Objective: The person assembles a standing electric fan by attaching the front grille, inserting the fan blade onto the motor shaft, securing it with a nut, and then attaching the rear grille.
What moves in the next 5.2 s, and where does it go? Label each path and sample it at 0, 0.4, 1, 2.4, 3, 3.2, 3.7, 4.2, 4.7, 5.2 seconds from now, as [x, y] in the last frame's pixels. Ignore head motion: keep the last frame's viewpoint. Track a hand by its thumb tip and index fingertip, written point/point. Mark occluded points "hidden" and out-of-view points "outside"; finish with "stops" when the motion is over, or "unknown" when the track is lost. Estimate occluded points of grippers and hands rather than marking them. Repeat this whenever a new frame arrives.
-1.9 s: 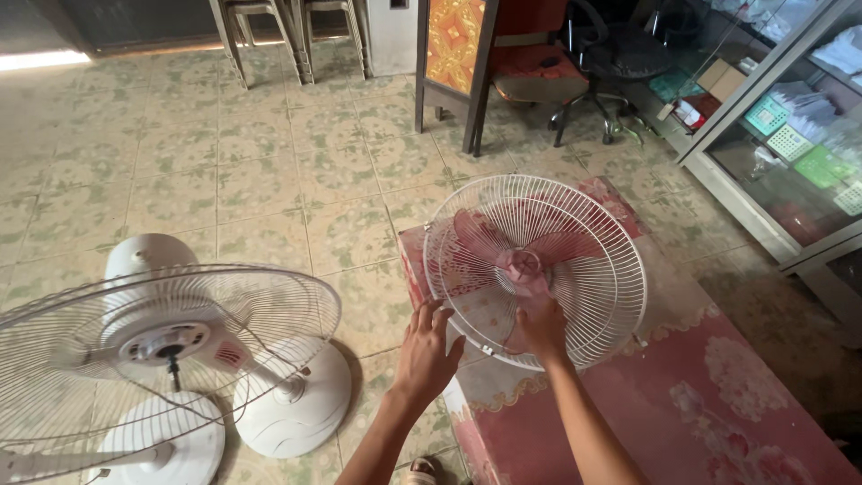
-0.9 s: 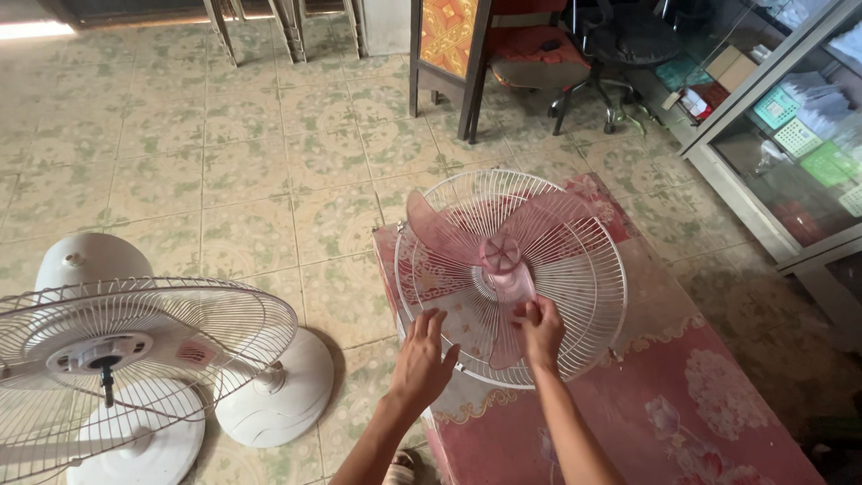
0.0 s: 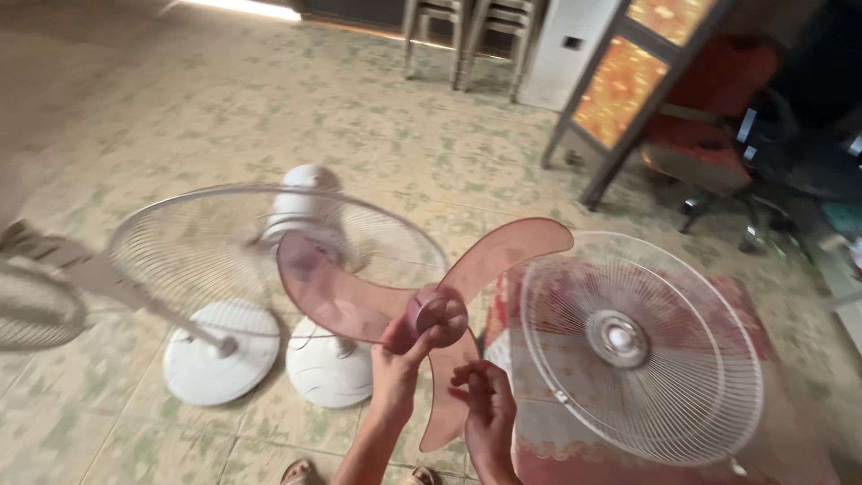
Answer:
translucent pink three-blade fan propeller: [438, 314] [325, 334] [273, 326] [300, 334] [302, 324] [304, 324] [314, 320] [304, 306] [299, 299] [296, 295]
left hand: [437, 331]/[430, 305] [328, 347]/[319, 326] [272, 335]/[291, 320] [322, 293]/[332, 293] [323, 290]/[332, 293] [323, 288]/[334, 291] [325, 290]/[338, 295] [312, 304]/[330, 293] [304, 327]/[314, 295] [309, 319]/[318, 285]
right hand: [474, 376]/[468, 365] [366, 365]/[374, 344] [314, 336]/[317, 322] [333, 352]/[340, 328] [336, 342]/[341, 319] [335, 342]/[340, 317] [334, 336]/[338, 311] [331, 324]/[333, 300] [327, 316]/[327, 291] [327, 310]/[330, 281]

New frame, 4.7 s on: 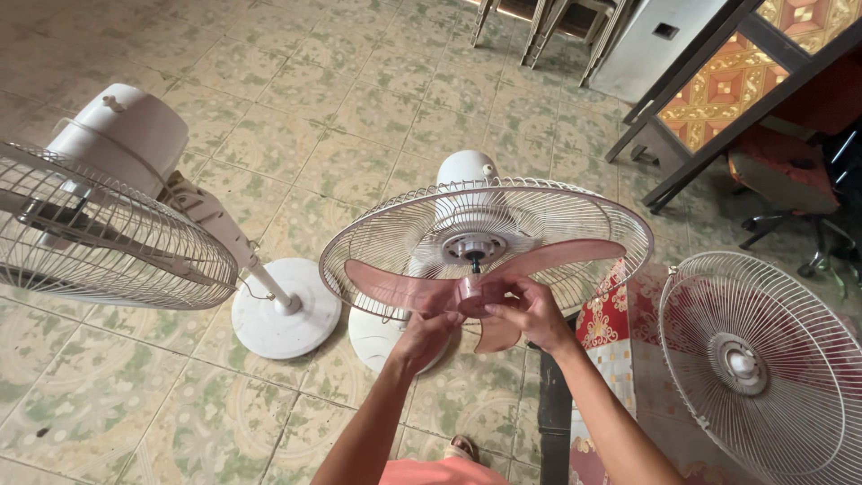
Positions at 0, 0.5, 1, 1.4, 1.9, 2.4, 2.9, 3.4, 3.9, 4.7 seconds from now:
translucent pink three-blade fan propeller: [478, 295] [477, 291] [473, 281] [471, 271] [464, 268] [465, 268] [465, 252] [447, 251] [451, 256] [436, 262]
small white blade nut: [741, 364] [741, 364] [741, 364] [741, 364] [741, 364] [741, 364] [741, 364] [741, 364] [741, 364] [731, 343]
left hand: [456, 317]/[460, 284] [469, 312]/[468, 274] [465, 302]/[472, 265] [458, 289]/[460, 261] [450, 278]/[459, 263] [447, 283]/[458, 268] [451, 267]/[457, 255] [433, 267]/[464, 269] [445, 272]/[458, 280] [433, 281]/[437, 281]
right hand: [490, 311]/[487, 285] [490, 305]/[490, 275] [484, 294]/[484, 264] [478, 287]/[478, 259] [469, 283]/[475, 255] [472, 286]/[475, 256] [468, 273]/[478, 245] [469, 278]/[490, 241] [630, 333]/[629, 328] [733, 327]/[749, 326]

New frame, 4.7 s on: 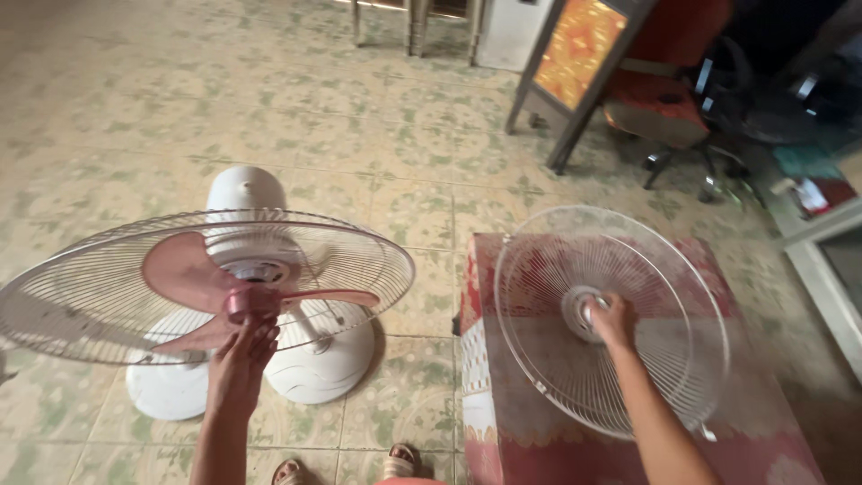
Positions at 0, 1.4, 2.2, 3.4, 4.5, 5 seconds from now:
translucent pink three-blade fan propeller: [250, 302] [260, 295] [265, 290] stops
small white blade nut: [594, 309] [286, 321] [273, 318] [295, 312] [281, 313] [276, 311]
left hand: [247, 324]/[260, 320] [240, 328]/[228, 286] [248, 310]/[248, 286] [254, 311]/[261, 302] [249, 308]/[255, 297] [250, 307]/[253, 294]
right hand: [586, 295]/[602, 289] [263, 330]/[286, 321] [254, 330]/[265, 318] [293, 314]/[278, 322] [257, 319]/[279, 313] [255, 319]/[273, 315]

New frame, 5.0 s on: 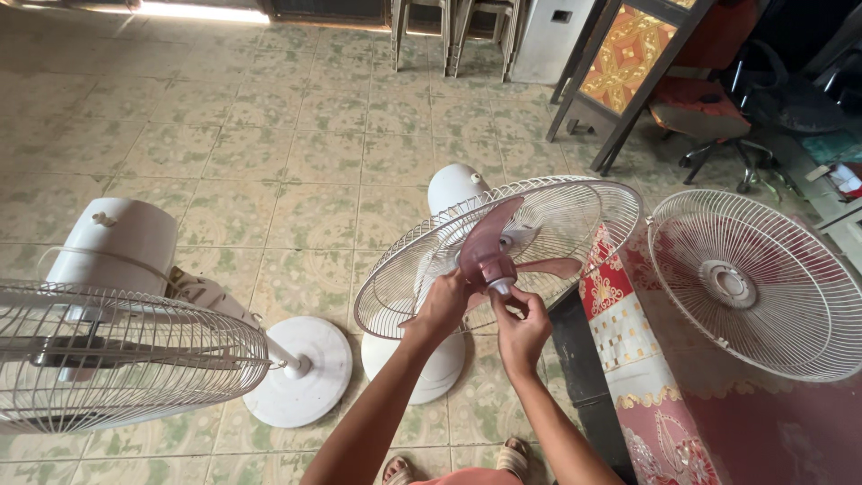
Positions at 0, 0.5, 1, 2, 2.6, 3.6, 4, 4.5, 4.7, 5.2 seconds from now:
right hand: [495, 293]/[509, 289] [513, 280]/[494, 295] [492, 294]/[508, 290] [518, 280]/[497, 301] [494, 294]/[509, 293] [498, 284]/[512, 291] [502, 280]/[505, 292] [509, 280]/[491, 298] [507, 278]/[508, 292] [510, 279]/[489, 293]

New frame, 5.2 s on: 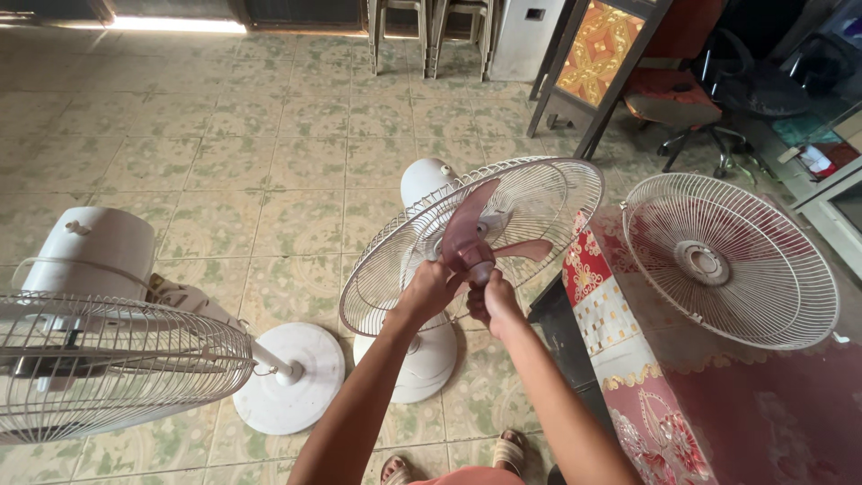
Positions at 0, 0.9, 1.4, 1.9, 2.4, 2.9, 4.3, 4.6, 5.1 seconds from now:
right hand: [494, 270]/[474, 285] [472, 282]/[487, 277] [477, 286]/[484, 275] [474, 280]/[483, 281] [472, 291]/[502, 272] [478, 284]/[488, 277] [501, 272]/[488, 282] [474, 287]/[489, 272] [490, 275]/[488, 281]

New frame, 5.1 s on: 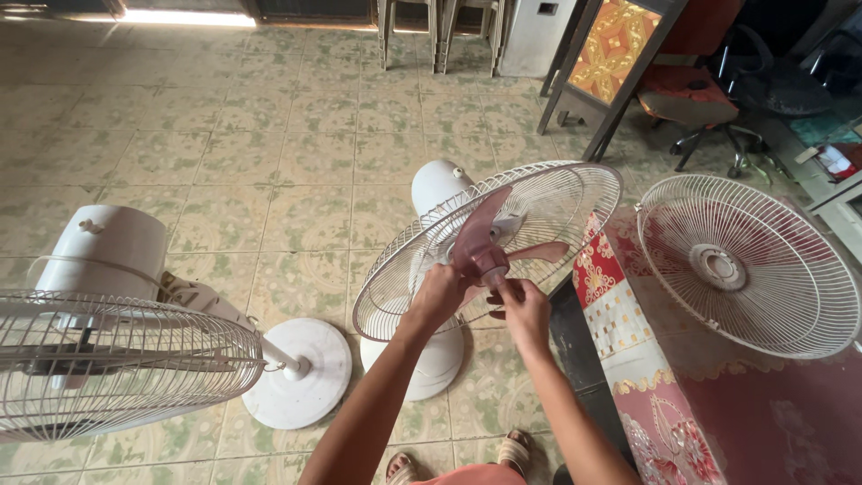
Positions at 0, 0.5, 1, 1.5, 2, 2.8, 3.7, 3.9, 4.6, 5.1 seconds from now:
translucent pink three-blade fan propeller: [488, 261] [485, 263] [484, 264] [484, 263] [480, 263] [483, 268] [516, 266] stops
small white blade nut: [494, 278] [494, 279] [491, 282] [492, 281] [486, 281] [491, 286] [522, 281] stops
left hand: [473, 281]/[477, 275] [467, 278]/[460, 266] [461, 273]/[459, 266] [464, 273]/[459, 269] [452, 268]/[452, 260] [469, 279]/[470, 270] [658, 269]/[658, 252] [672, 280]/[668, 264] [689, 305]/[685, 287] [692, 304]/[680, 273]
right hand: [498, 278]/[496, 283] [485, 286]/[493, 304] [495, 276]/[480, 296] [496, 293]/[501, 296] [479, 283]/[477, 299] [478, 289]/[496, 308] [685, 293]/[701, 277] [704, 320]/[743, 283] [722, 321]/[720, 316] [733, 320]/[749, 315]

